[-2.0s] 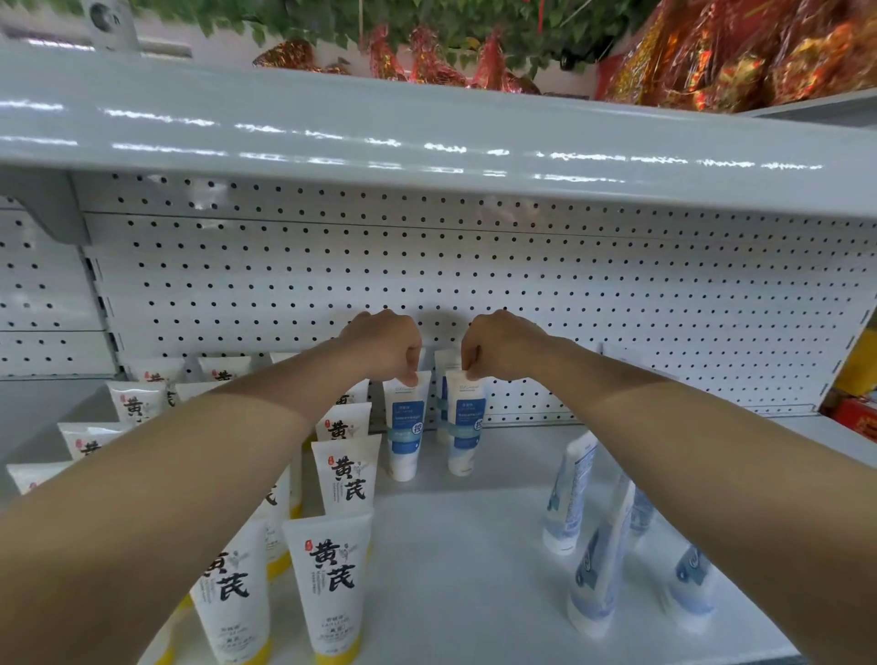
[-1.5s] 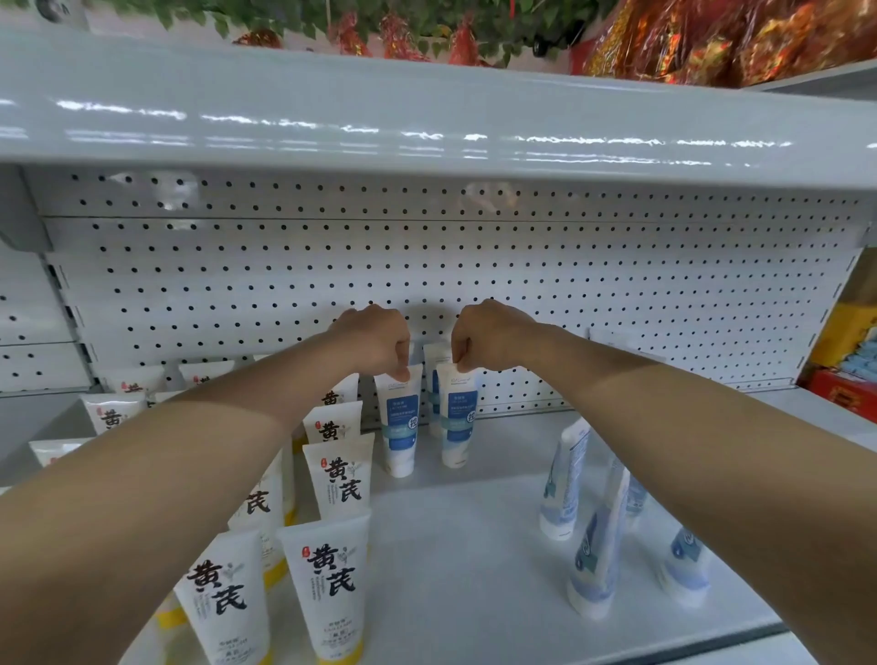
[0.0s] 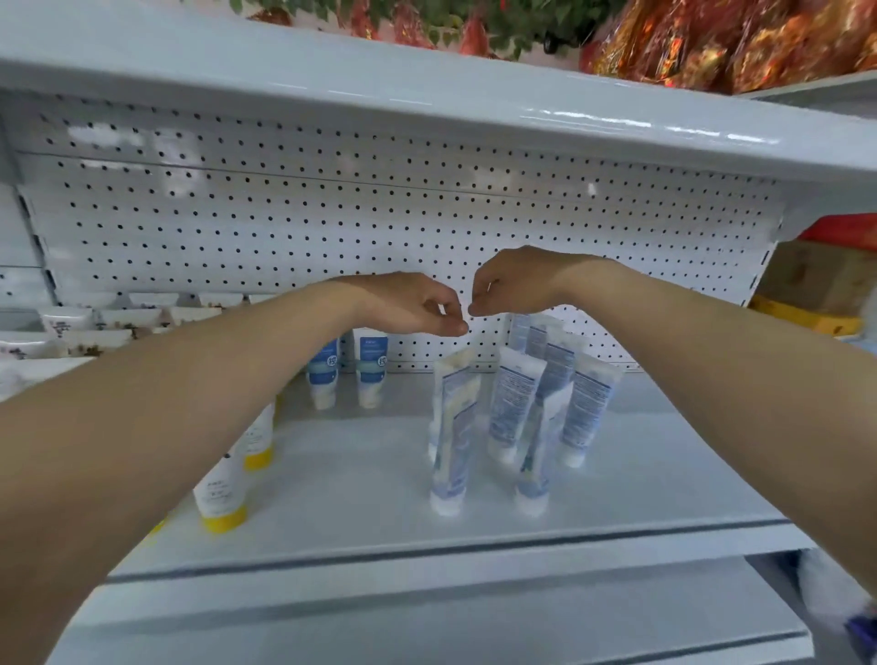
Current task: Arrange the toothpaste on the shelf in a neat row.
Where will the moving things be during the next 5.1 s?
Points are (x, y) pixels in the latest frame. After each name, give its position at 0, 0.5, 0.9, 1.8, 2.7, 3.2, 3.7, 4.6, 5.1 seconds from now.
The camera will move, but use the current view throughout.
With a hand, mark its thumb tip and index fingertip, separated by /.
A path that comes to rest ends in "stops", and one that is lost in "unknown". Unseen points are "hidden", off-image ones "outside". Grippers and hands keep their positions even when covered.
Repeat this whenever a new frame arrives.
white tube with blue label: (447, 384) (447, 384) (440, 386) (307, 385) (311, 385) (310, 389) (312, 390) (317, 384) (316, 380)
white tube with blue label: (513, 402) (516, 406) (492, 401) (370, 377) (373, 378) (371, 385) (373, 386) (372, 382) (373, 379)
left hand: (470, 326)/(461, 329) (483, 338)/(472, 358) (448, 356)/(452, 350) (319, 337)/(315, 330) (326, 335)/(324, 328) (324, 341)/(321, 334) (327, 344)/(322, 334) (328, 337)/(325, 328) (327, 334)/(327, 325)
right hand: (466, 306)/(474, 307) (513, 348)/(506, 355) (499, 356)/(492, 349) (374, 328)/(371, 322) (376, 329)/(374, 323) (375, 336)/(372, 332) (374, 340)/(372, 333) (372, 334)/(373, 330) (373, 333)/(373, 326)

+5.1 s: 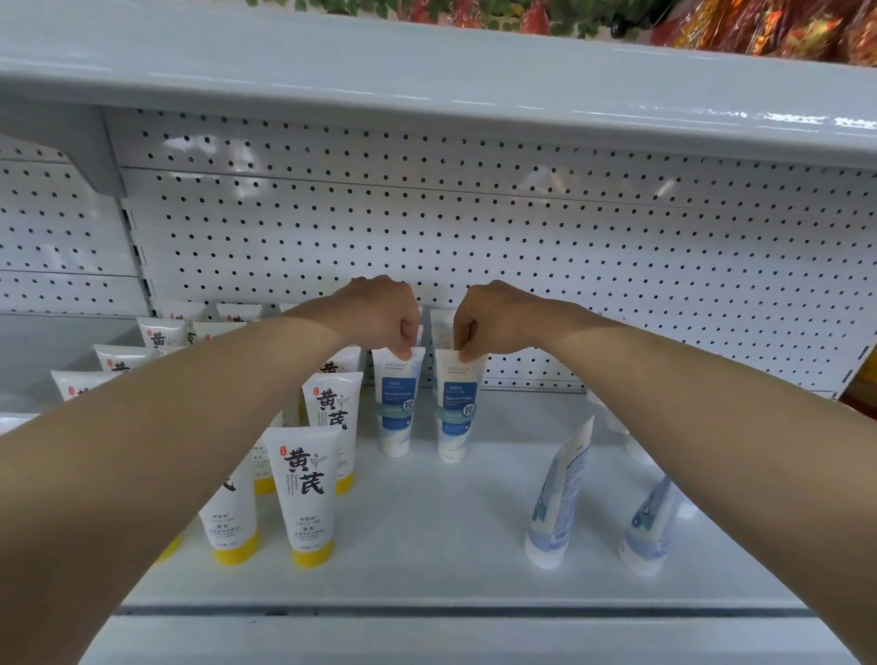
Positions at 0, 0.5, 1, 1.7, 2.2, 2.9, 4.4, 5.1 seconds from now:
white tube with blue label: (396, 400) (399, 400) (397, 361) stops
white tube with blue label: (558, 495) (558, 495) (558, 495) (558, 495) (553, 501) (406, 446) (385, 414) (385, 414)
white tube with blue label: (652, 520) (652, 520) (652, 520) (652, 520) (653, 507) (507, 454) (450, 409) (450, 409)
left hand: (410, 355)/(410, 345) (414, 361)/(412, 345) (479, 346)/(480, 321) (632, 435)/(614, 430) (561, 438)/(585, 437) (411, 383)/(406, 374) (429, 367)/(413, 347) (777, 400)/(752, 379)
right hand: (460, 355)/(458, 347) (459, 356)/(455, 350) (500, 328)/(501, 324) (661, 419)/(678, 430) (666, 448)/(678, 449) (521, 395)/(513, 386) (476, 354)/(480, 344) (752, 365)/(736, 366)

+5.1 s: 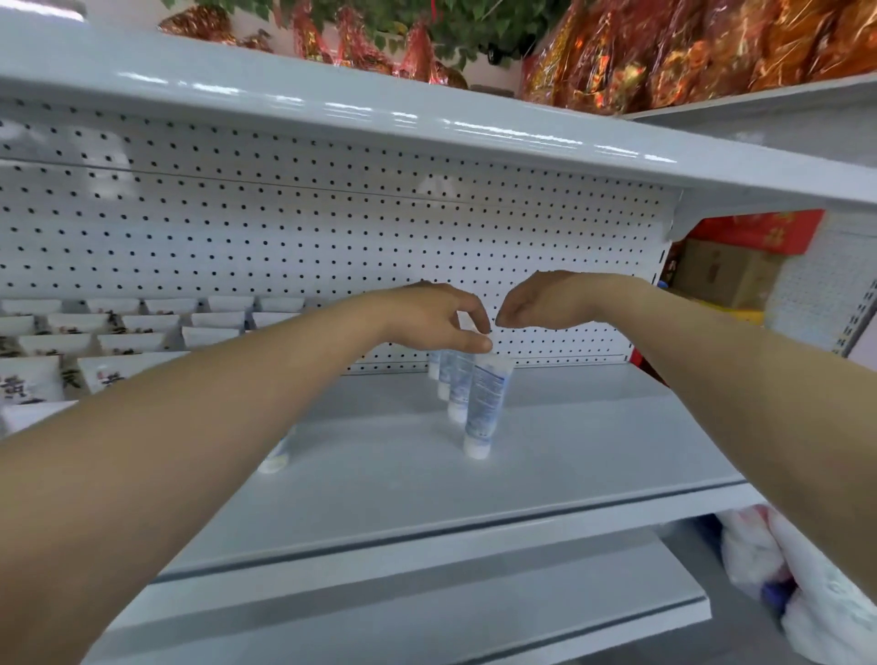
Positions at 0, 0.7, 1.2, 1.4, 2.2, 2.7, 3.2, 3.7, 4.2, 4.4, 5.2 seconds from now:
white tube with blue label: (485, 404) (486, 403) (473, 412) (471, 412) (159, 464) (135, 450) (137, 453) (126, 459) (116, 464) (108, 463) (229, 383)
white tube with blue label: (460, 385) (460, 385) (487, 374) (488, 378) (316, 438) (275, 433) (290, 438) (294, 440) (300, 440) (303, 439) (261, 434)
left hand: (497, 342)/(492, 331) (525, 344)/(500, 358) (487, 366)/(485, 344) (481, 374)/(470, 357) (175, 395)/(166, 386) (155, 381)/(147, 370) (167, 387)/(161, 374) (168, 395)/(156, 385) (168, 398)/(156, 385) (167, 399)/(153, 384) (309, 271)/(296, 253)
right hand: (499, 321)/(496, 325) (474, 318)/(495, 336) (489, 338)/(482, 337) (485, 344)/(484, 340) (287, 387)/(291, 375) (224, 388)/(228, 375) (234, 391)/(236, 380) (237, 394)/(243, 383) (245, 398)/(243, 385) (246, 395)/(244, 381) (359, 268)/(365, 247)

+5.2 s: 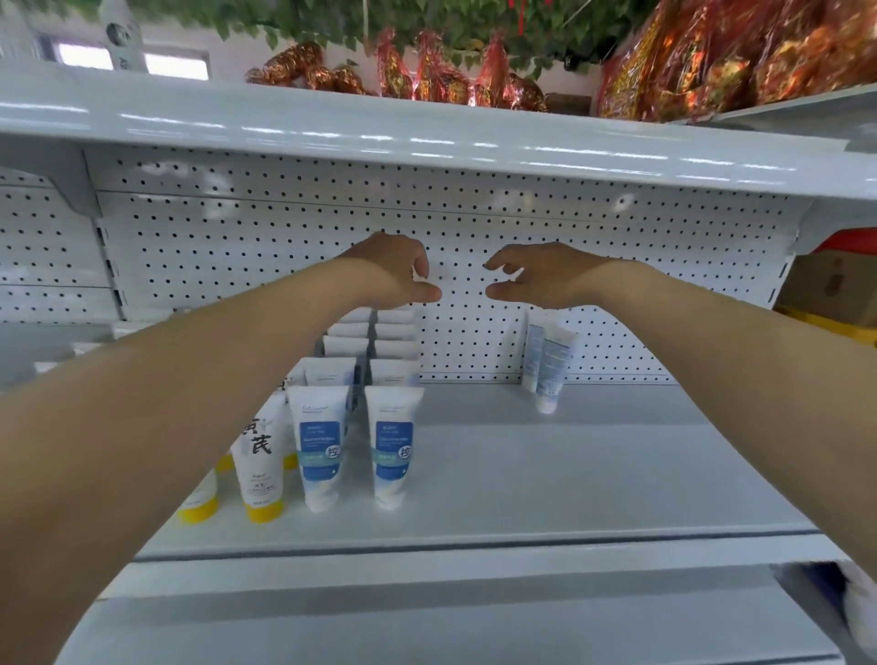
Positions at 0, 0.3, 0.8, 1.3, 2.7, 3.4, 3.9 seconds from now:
white tube with blue label: (552, 369) (552, 369) (552, 373) (552, 380) (431, 356) stops
white tube with blue label: (533, 350) (533, 350) (543, 340) (552, 330) (483, 350) (472, 353) (472, 353)
left hand: (442, 290)/(426, 273) (514, 300)/(496, 289) (588, 333)/(573, 328) (572, 340)/(559, 339) (437, 318)/(439, 311) stops
right hand: (484, 287)/(485, 266) (545, 288)/(540, 280) (566, 276)/(556, 306) (549, 300)/(552, 324) (479, 319)/(477, 314) (470, 319)/(464, 314) (469, 315)/(462, 316)

